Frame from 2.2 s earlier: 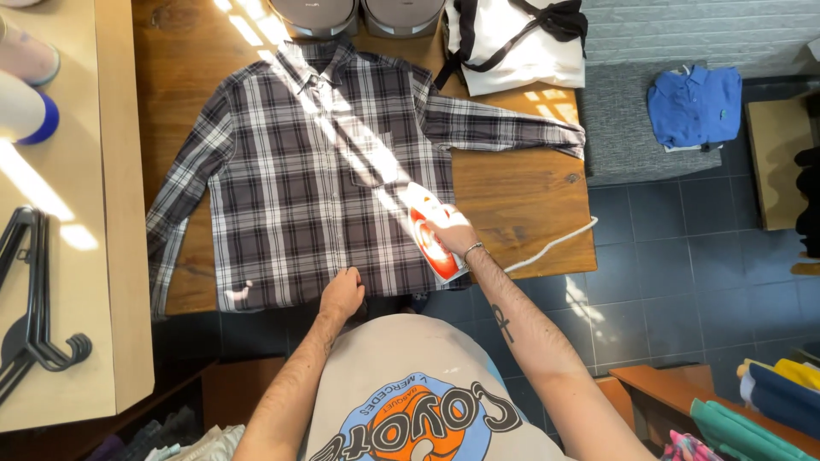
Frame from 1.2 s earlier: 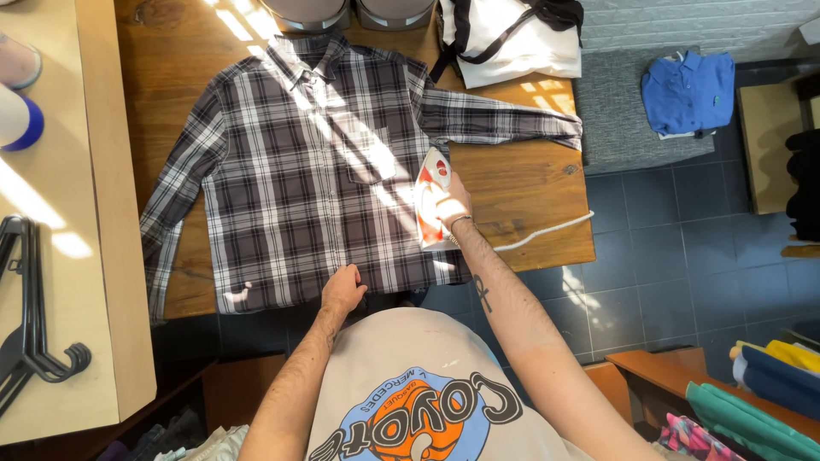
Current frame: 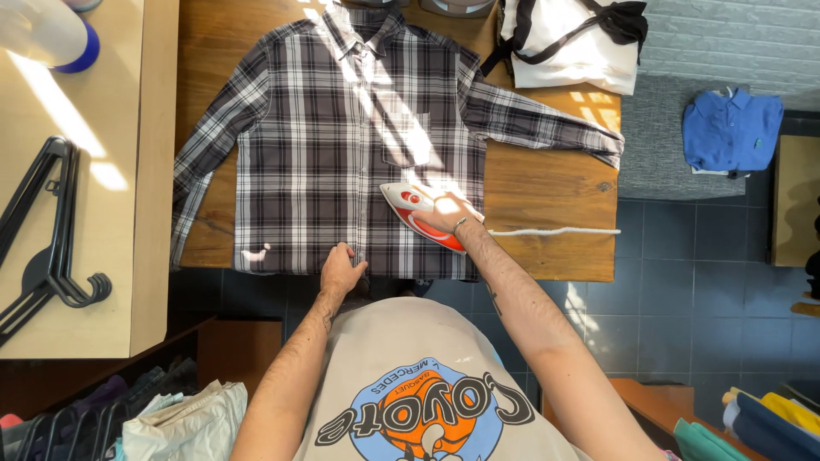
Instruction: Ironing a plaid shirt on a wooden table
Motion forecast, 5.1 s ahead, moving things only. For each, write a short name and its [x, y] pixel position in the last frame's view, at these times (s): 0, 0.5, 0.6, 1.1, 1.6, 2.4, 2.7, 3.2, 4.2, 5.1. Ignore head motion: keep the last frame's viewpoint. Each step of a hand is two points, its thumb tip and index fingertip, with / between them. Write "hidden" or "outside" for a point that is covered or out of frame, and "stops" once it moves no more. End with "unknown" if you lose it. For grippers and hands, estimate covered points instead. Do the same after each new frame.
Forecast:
red and white steam iron: [427, 214] [423, 209] [421, 210] [414, 210] [419, 222] [446, 247] [450, 224] [466, 213] [447, 198] [330, 159]
left hand: [366, 266]/[350, 257] [365, 267]/[350, 258] [364, 267]/[350, 258] [363, 268]/[350, 259] [362, 266]/[351, 258] [362, 265]/[352, 259] [362, 265]/[353, 259] [362, 263]/[357, 258] [562, 385]/[592, 365] [268, 175]/[295, 182]
right hand: [407, 221]/[426, 205] [405, 205]/[422, 188] [406, 211]/[416, 187] [402, 210]/[406, 183] [411, 227]/[412, 198] [435, 251]/[445, 230] [447, 219]/[457, 210] [465, 205]/[478, 190] [446, 205]/[452, 170] [326, 142]/[341, 131]

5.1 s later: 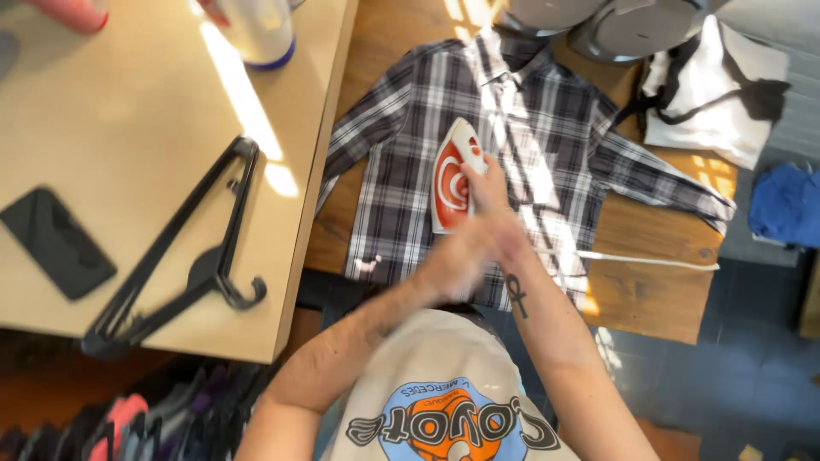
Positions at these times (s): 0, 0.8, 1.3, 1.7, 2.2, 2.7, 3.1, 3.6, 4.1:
red and white steam iron: [457, 178] [457, 105] [455, 97] [449, 103] [447, 102] [464, 139] [466, 127] [444, 139] [441, 162]
left hand: [504, 225]/[520, 233] [386, 217]/[383, 201] [386, 218]/[383, 201] [387, 217]/[385, 201] [388, 216]/[385, 201] [395, 211]/[383, 198] [388, 216]/[381, 200] [384, 183]/[387, 159] [363, 177]/[372, 144]
right hand: [460, 162]/[473, 152] [453, 79]/[472, 79] [444, 80]/[456, 67] [439, 85]/[447, 71] [436, 87]/[444, 71] [461, 123]/[481, 121] [468, 107]/[488, 108] [433, 139]/[448, 114] [430, 161]/[437, 131]

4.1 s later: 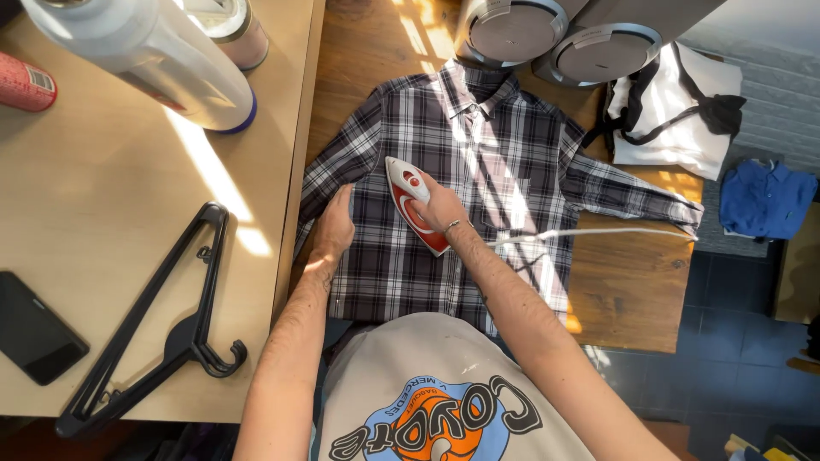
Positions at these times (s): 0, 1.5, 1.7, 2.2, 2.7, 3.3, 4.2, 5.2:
red and white steam iron: [419, 205] [399, 243] [398, 244] [401, 269] [431, 233] [442, 188] [441, 176] [433, 226]
left hand: [343, 219]/[350, 185] [342, 296]/[336, 290] [338, 297]/[333, 289] [313, 277]/[315, 278] [379, 282]/[376, 277] stops
right hand: [408, 206]/[413, 174] [391, 250]/[384, 218] [387, 251]/[383, 218] [392, 280]/[392, 249] [426, 218]/[441, 206] [445, 166]/[453, 164] [445, 152]/[455, 150] [429, 215]/[441, 196]

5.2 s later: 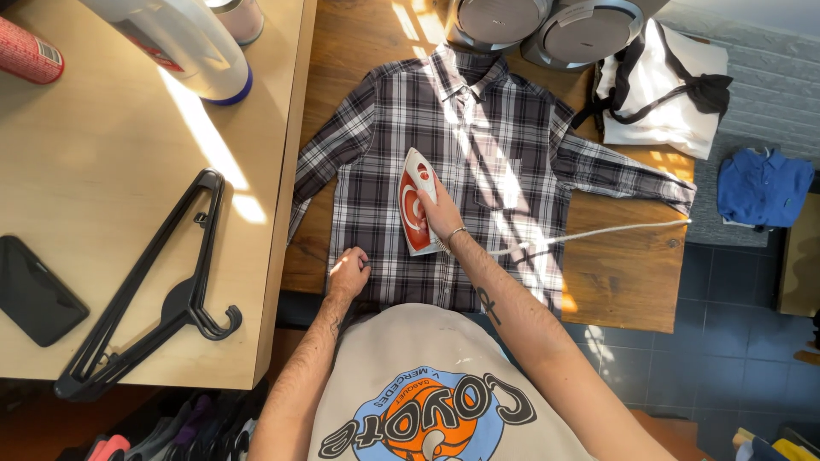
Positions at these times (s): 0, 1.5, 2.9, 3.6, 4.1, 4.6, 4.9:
red and white steam iron: [422, 204] [393, 265] [423, 273] [425, 241] [424, 210] [432, 166] [433, 153]
left hand: [368, 271]/[365, 264] [333, 308]/[323, 301] [367, 276]/[357, 275] [357, 287]/[344, 276] [359, 293]/[345, 277] stops
right hand: [417, 191]/[430, 175] [384, 273]/[379, 247] [423, 263]/[439, 247] [422, 225]/[428, 217] [423, 193]/[438, 181] [430, 144]/[450, 136] [432, 129]/[452, 123]

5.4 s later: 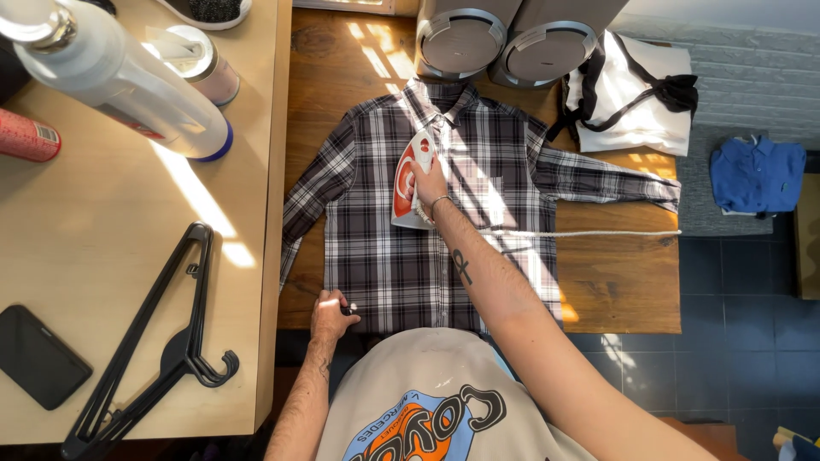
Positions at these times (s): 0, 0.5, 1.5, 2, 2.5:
red and white steam iron: [415, 183] [414, 191] [403, 141] [405, 141] [409, 165]
right hand: [411, 161]/[428, 153] [410, 172]/[417, 164] [396, 123]/[403, 114] [398, 124]/[404, 117] [403, 149]/[402, 141]

